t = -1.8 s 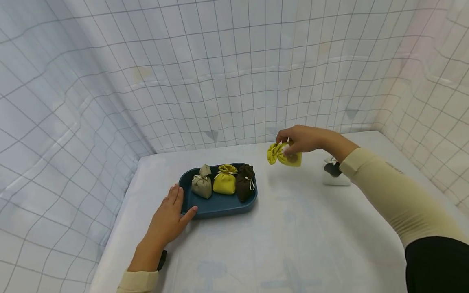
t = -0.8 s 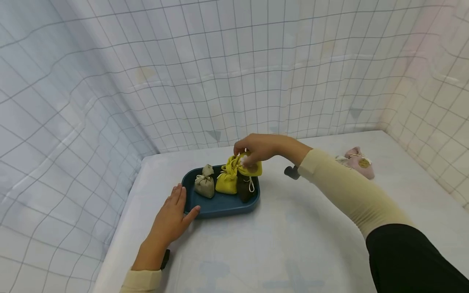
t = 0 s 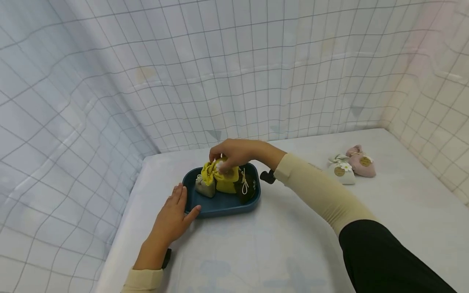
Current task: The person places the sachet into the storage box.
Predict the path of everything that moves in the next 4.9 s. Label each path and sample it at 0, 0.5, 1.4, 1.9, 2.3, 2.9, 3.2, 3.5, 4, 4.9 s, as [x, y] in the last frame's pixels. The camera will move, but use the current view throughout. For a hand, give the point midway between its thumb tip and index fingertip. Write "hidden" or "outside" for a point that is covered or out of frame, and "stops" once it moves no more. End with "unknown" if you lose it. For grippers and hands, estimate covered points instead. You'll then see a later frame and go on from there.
yellow sachet with white flower: [221, 173] [207, 181] [201, 189] [204, 195] [203, 196] stops
right hand: [208, 168] [194, 177] [190, 182] [193, 189] [192, 190] [192, 183] [204, 167] [230, 156] [287, 146] [363, 152]

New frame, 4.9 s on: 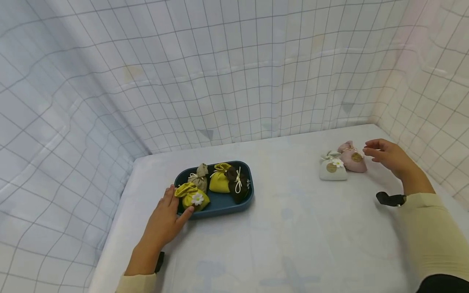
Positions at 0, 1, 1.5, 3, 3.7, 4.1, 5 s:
pink sachet with white flower: [353, 158] [353, 158] [353, 157] [351, 149] [332, 144] [315, 141] [264, 148]
right hand: [354, 148] [347, 156] [348, 155] [345, 145] [327, 140] [309, 138] [259, 144]

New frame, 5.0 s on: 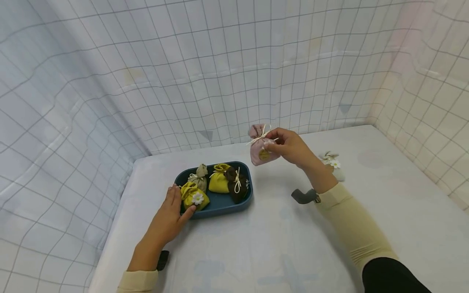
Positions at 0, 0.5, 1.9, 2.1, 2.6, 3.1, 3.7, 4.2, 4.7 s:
pink sachet with white flower: [263, 148] [239, 161] [208, 186] [207, 191] [203, 193] [200, 195] [206, 197] stops
right hand: [258, 144] [233, 156] [201, 179] [199, 184] [198, 190] [198, 197] [209, 178] [250, 161] [297, 159]

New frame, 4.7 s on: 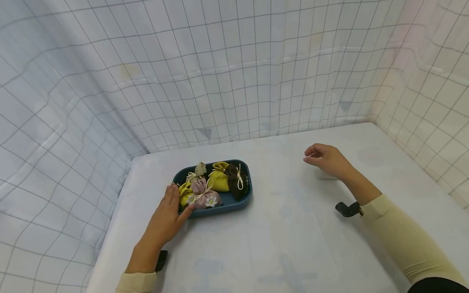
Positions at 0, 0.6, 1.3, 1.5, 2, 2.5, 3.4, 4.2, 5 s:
white sachet with round tag: [330, 166] [330, 166] [330, 166] [330, 166] [327, 165] [323, 164] [310, 160] [283, 161] [249, 174]
right hand: [297, 157] [330, 158] [327, 161] [326, 161] [323, 160] [318, 159] [305, 155] [278, 156] [244, 167]

